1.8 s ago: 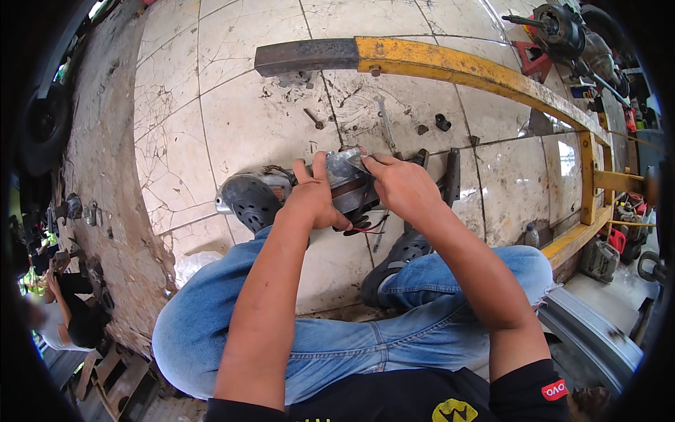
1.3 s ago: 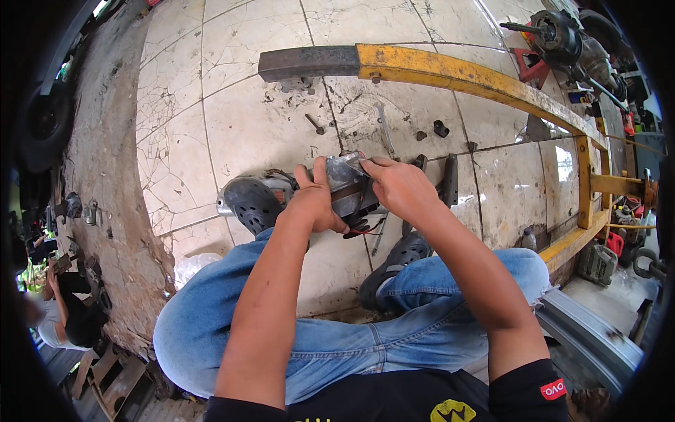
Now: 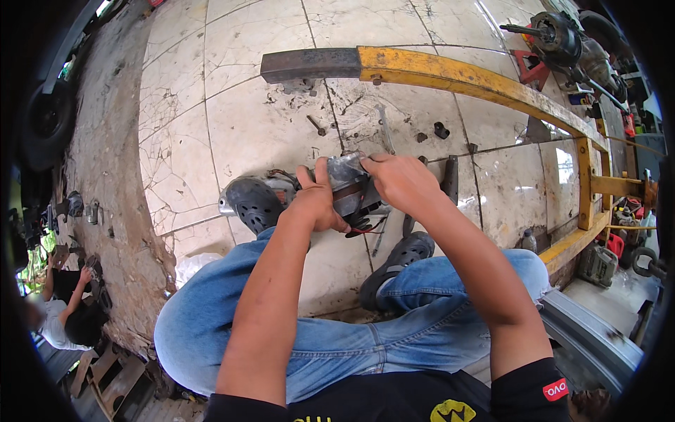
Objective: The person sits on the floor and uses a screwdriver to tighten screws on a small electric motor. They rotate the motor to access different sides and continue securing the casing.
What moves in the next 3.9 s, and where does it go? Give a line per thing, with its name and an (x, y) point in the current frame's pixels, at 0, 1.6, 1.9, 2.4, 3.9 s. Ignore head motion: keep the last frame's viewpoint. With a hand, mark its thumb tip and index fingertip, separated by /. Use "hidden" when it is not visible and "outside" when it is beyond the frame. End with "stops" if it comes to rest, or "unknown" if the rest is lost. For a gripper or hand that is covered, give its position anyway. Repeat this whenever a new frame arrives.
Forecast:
small silver electric motor with pulley and wires: (349, 191) (359, 186) (356, 182) (362, 171) (348, 185)
large dark adjustable wrench: (359, 166) (394, 225) (392, 220) (345, 252) (463, 185)
left hand: (345, 232)/(317, 158) (367, 211)/(325, 149) (345, 219)/(330, 150) (354, 200)/(318, 141) (325, 218)/(322, 148)
right hand: (380, 180)/(368, 165) (375, 205)/(389, 189) (380, 203)/(392, 190) (352, 224)/(354, 223) (455, 180)/(467, 155)

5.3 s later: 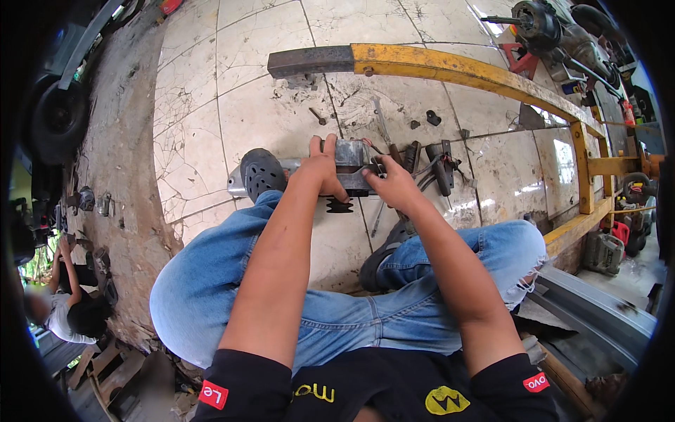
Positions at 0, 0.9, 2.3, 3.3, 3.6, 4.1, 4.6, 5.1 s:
small silver electric motor with pulley and wires: (351, 169) (355, 187) (358, 191) (358, 191) (359, 191) (359, 191) (360, 188) (348, 191)
large dark adjustable wrench: (384, 177) (370, 182) (366, 172) (365, 173) (365, 170) (365, 170) (396, 175) (378, 171)
left hand: (345, 201)/(328, 135) (360, 223)/(332, 159) (356, 224)/(337, 161) (358, 223)/(337, 162) (358, 223)/(337, 160) (358, 224)/(337, 161) (354, 223)/(331, 157) (348, 224)/(325, 156)
right hand: (367, 173)/(378, 158) (371, 198)/(377, 180) (370, 186)/(373, 172) (368, 185)/(375, 174) (366, 183)/(374, 171) (367, 182)/(374, 173) (392, 176)/(399, 161) (370, 187)/(370, 175)

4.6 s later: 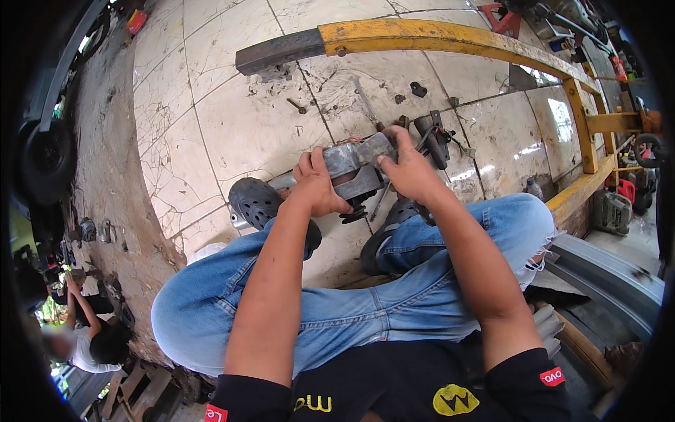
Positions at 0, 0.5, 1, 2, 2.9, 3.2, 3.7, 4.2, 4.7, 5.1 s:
large dark adjustable wrench: (384, 156) (364, 155) (361, 154) (361, 154) (359, 150) (359, 151) (395, 168) (391, 179) stops
left hand: (348, 212)/(315, 147) (343, 214)/(308, 147) (344, 216)/(312, 150) (346, 216)/(314, 150) (347, 214)/(315, 148) (348, 214)/(316, 148) (354, 211)/(322, 147) (357, 208)/(329, 145) stops
right hand: (380, 159)/(386, 141) (358, 173)/(357, 161) (358, 170)/(357, 156) (360, 172)/(358, 154) (358, 168)/(359, 151) (361, 167)/(360, 149) (378, 154)/(381, 140) (366, 149)/(369, 153) (365, 149)/(368, 146) (361, 149)/(364, 145)

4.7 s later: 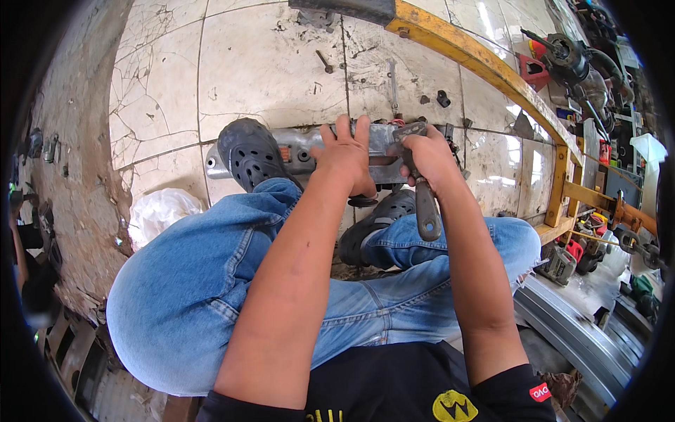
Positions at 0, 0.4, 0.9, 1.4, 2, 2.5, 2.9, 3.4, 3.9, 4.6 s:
small silver electric motor with pulley and wires: (381, 158) (378, 156) (382, 157) (383, 157) (389, 160) (388, 159) (388, 159) (385, 159) (396, 158) (394, 159)
large dark adjustable wrench: (419, 177) (416, 178) (417, 174) (428, 182) (425, 195) (423, 193) (421, 193) (417, 186) (425, 182) (420, 179)
left hand: (369, 193)/(360, 121) (367, 191)/(359, 118) (369, 192)/(362, 118) (372, 193)/(366, 117) (379, 194)/(375, 122) (377, 193)/(374, 121) (377, 194)/(374, 122) (376, 194)/(372, 121) (380, 188)/(385, 120) (380, 188)/(385, 122)
right hand: (407, 138)/(404, 135) (404, 137)/(402, 133) (407, 130)/(400, 127) (418, 147)/(430, 133) (413, 156)/(424, 147) (413, 152)/(426, 142) (412, 152)/(425, 142) (411, 147)/(421, 140) (418, 142)/(427, 139) (418, 140)/(426, 134)

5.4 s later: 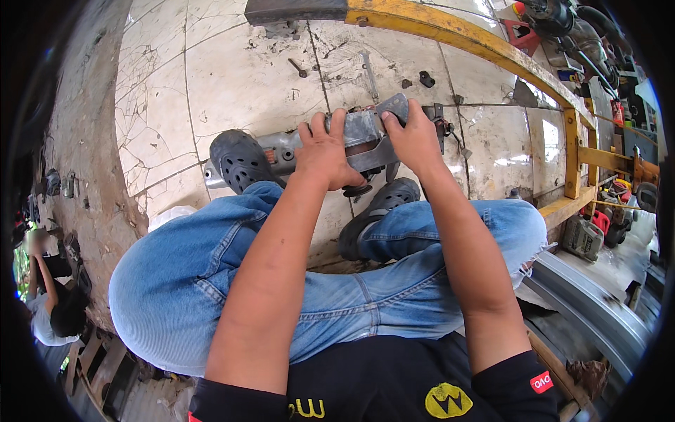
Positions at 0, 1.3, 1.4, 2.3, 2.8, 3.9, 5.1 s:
large dark adjustable wrench: (393, 114) (387, 117) (387, 118) (381, 109) (375, 106) stops
left hand: (359, 184)/(338, 112) (368, 188)/(342, 118) (368, 189)/(341, 118) (368, 183)/(332, 117) (371, 184)/(330, 118) stops
right hand: (386, 114)/(401, 111) (380, 121)/(393, 122) (380, 121)/(393, 121) (373, 112)/(385, 114) (368, 111)/(383, 111) stops

